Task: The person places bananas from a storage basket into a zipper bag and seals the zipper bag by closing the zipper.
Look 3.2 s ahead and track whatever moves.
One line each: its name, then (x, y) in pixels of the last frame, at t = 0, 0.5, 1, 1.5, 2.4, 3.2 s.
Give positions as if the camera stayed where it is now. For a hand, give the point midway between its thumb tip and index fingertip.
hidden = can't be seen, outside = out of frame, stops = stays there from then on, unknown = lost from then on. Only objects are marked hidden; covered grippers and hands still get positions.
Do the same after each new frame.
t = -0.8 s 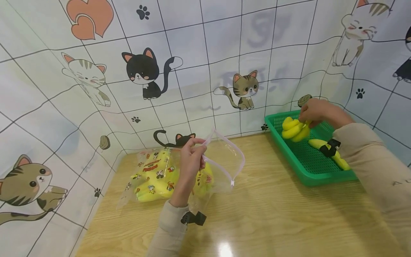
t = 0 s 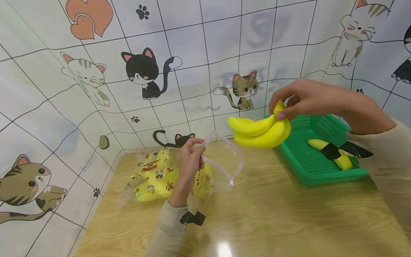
bunch of yellow bananas: (262, 131) (244, 152) (228, 153) (220, 165) (208, 165) (209, 172)
right hand: (276, 118) (258, 132) (240, 139) (229, 155) (212, 159) (218, 165)

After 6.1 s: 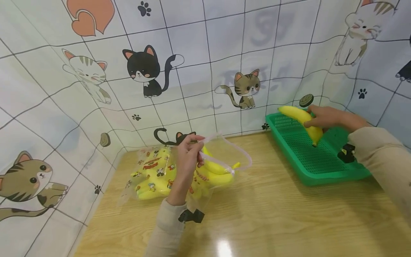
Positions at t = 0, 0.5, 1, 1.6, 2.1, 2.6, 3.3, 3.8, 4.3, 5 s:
bunch of yellow bananas: (216, 173) (216, 173) (216, 173) (216, 173) (216, 173) (216, 173) (213, 170) (222, 157) (235, 162) hidden
single yellow banana: (304, 120) (264, 136) (234, 152) (216, 150) (213, 152) (217, 154) (215, 148) (206, 137) (215, 145) hidden
clear zipper bag with pink lettering: (216, 168) (217, 169) (215, 170) (211, 170) (213, 171) (213, 170) (213, 167) (219, 161) (228, 163) (232, 166)
left hand: (206, 141) (206, 141) (207, 141) (205, 140) (202, 139) (202, 138) (197, 135) (205, 148) (216, 161) (257, 134)
right hand: (308, 120) (265, 134) (237, 148) (220, 154) (225, 155) (239, 175) (235, 167) (243, 130) (253, 132) (257, 134)

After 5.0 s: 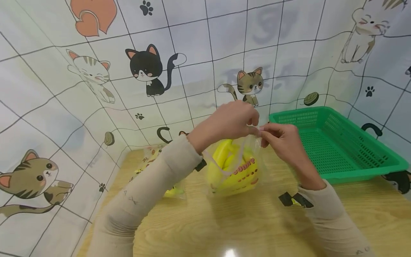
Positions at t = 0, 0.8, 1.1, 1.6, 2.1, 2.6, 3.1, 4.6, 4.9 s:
clear zipper bag with pink lettering: (234, 165) (236, 165) (238, 166) (241, 167) (243, 166) (243, 163) (246, 161) (239, 165) (240, 165)
left hand: (259, 133) (251, 134) (248, 135) (246, 138) (254, 140) (245, 146) (225, 152) (264, 135) (252, 137)
right hand: (259, 133) (261, 134) (263, 133) (265, 133) (258, 137) (260, 134) (265, 131) (267, 133) (270, 133)

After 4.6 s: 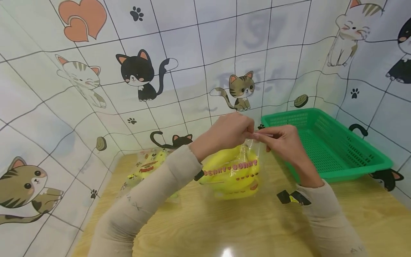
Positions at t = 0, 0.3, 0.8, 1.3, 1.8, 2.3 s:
left hand: (255, 137) (243, 139) (224, 143) (207, 145) (199, 144) unknown
right hand: (258, 135) (260, 135) (264, 134) stops

